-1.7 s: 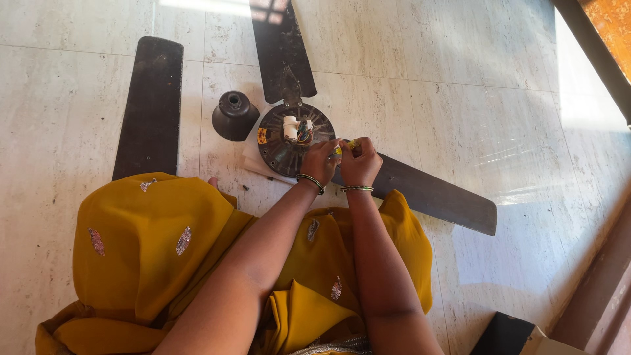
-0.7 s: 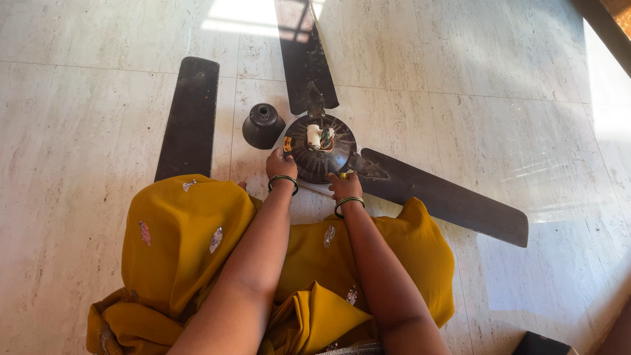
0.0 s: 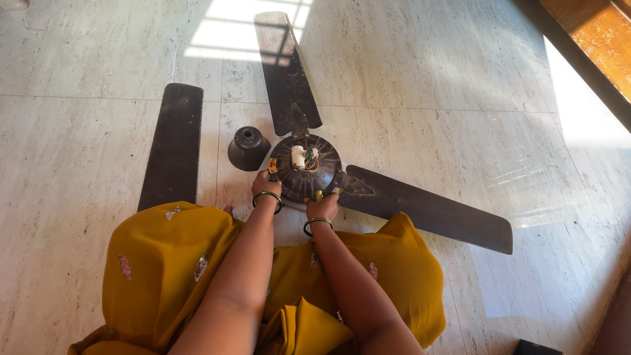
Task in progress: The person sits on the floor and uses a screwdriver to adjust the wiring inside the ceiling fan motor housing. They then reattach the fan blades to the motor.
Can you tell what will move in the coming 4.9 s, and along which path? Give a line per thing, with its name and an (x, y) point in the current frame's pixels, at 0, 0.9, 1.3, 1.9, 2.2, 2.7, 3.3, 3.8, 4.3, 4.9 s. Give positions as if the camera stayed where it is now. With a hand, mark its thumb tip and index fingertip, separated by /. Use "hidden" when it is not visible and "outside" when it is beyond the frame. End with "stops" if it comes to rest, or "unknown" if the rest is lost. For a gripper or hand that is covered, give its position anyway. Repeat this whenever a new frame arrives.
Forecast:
separate dark fan blade: (174, 160) (174, 160) (174, 160) (174, 160) (174, 160) (174, 160) (170, 153) (185, 145) (68, 144) (116, 73)
black bell-shaped fan canopy: (248, 149) (248, 149) (251, 149) (235, 151) (192, 161) (239, 179) (258, 173) stops
yellow-handled screwdriver: (318, 195) (332, 192) (331, 192) (329, 192) (329, 195) (326, 194) (319, 200) (324, 199) (348, 184) (331, 192)
left hand: (279, 183)/(267, 173) (284, 182)/(267, 178) (254, 147)/(253, 124) (234, 158)/(231, 124) (187, 168)/(176, 130) (230, 188)/(235, 151) (184, 186)/(161, 174) (172, 170)/(146, 170) (50, 182)/(49, 180) (88, 128)/(88, 123)
right hand: (305, 200)/(327, 198) (313, 198)/(336, 188) (314, 197)/(337, 189) (313, 198)/(336, 190) (314, 199)/(336, 191) (314, 198)/(336, 192) (306, 202)/(327, 202) (314, 200)/(328, 200) (339, 183)/(348, 181) (321, 187)/(333, 191)

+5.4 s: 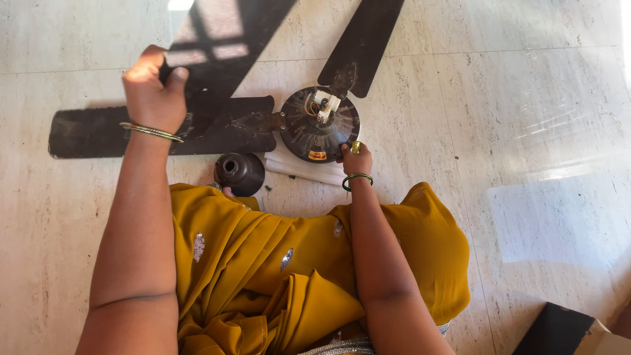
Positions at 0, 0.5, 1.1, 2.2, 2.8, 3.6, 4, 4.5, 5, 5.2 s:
separate dark fan blade: (227, 35) (279, 28) (249, 26) (338, 61) (349, 104) (487, 90) (501, 88) (498, 89) (498, 92) (503, 91)
black bell-shaped fan canopy: (239, 174) (239, 174) (247, 182) (438, 170) (452, 177) stops
yellow-handled screwdriver: (355, 148) (303, 151) (259, 183) (468, 157) (422, 150) (458, 169) (473, 166) stops
left hand: (183, 71)/(181, 61) (222, 82)/(213, 73) (208, 83)/(200, 72) (264, 104)/(257, 96) (287, 113)/(291, 101) (338, 130)/(352, 111) (337, 118)/(328, 109) (304, 131)/(279, 131) (282, 122)/(280, 112) (289, 124)/(282, 125)
right hand: (344, 145)/(349, 145) (289, 157)/(301, 143) (255, 196)/(252, 174) (465, 167)/(471, 157) (413, 139)/(404, 139) (469, 131)/(472, 138) (486, 128)/(489, 141) (482, 130)/(487, 142) stops

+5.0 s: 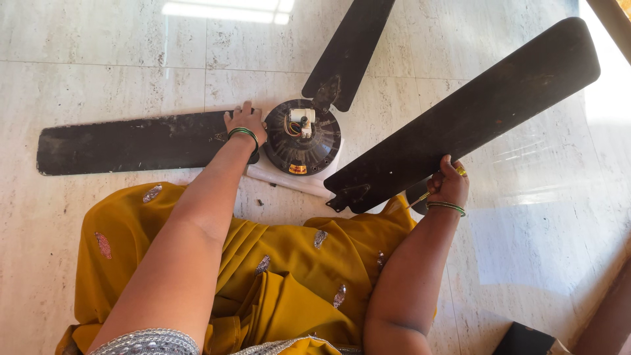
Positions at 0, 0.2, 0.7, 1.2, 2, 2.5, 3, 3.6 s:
separate dark fan blade: (461, 120) (464, 120) (456, 132) (440, 159) (437, 156) (435, 159) (433, 155) (439, 151)
yellow-handled screwdriver: (438, 188) (438, 189) (434, 189) (429, 193) stops
left hand: (264, 126)/(262, 116) (270, 128)/(263, 128) (265, 134)/(255, 136) (268, 134)/(256, 134) (316, 97)/(314, 89) (313, 138)/(307, 129) (316, 138)/(303, 129) (291, 109)/(288, 111)
right hand: (446, 154)/(448, 160) (447, 156)/(451, 164) (451, 156)/(452, 171) (453, 173)/(445, 182) (449, 172)/(446, 179) (448, 173)/(445, 181) (444, 169)/(441, 177) (450, 167)/(447, 178)

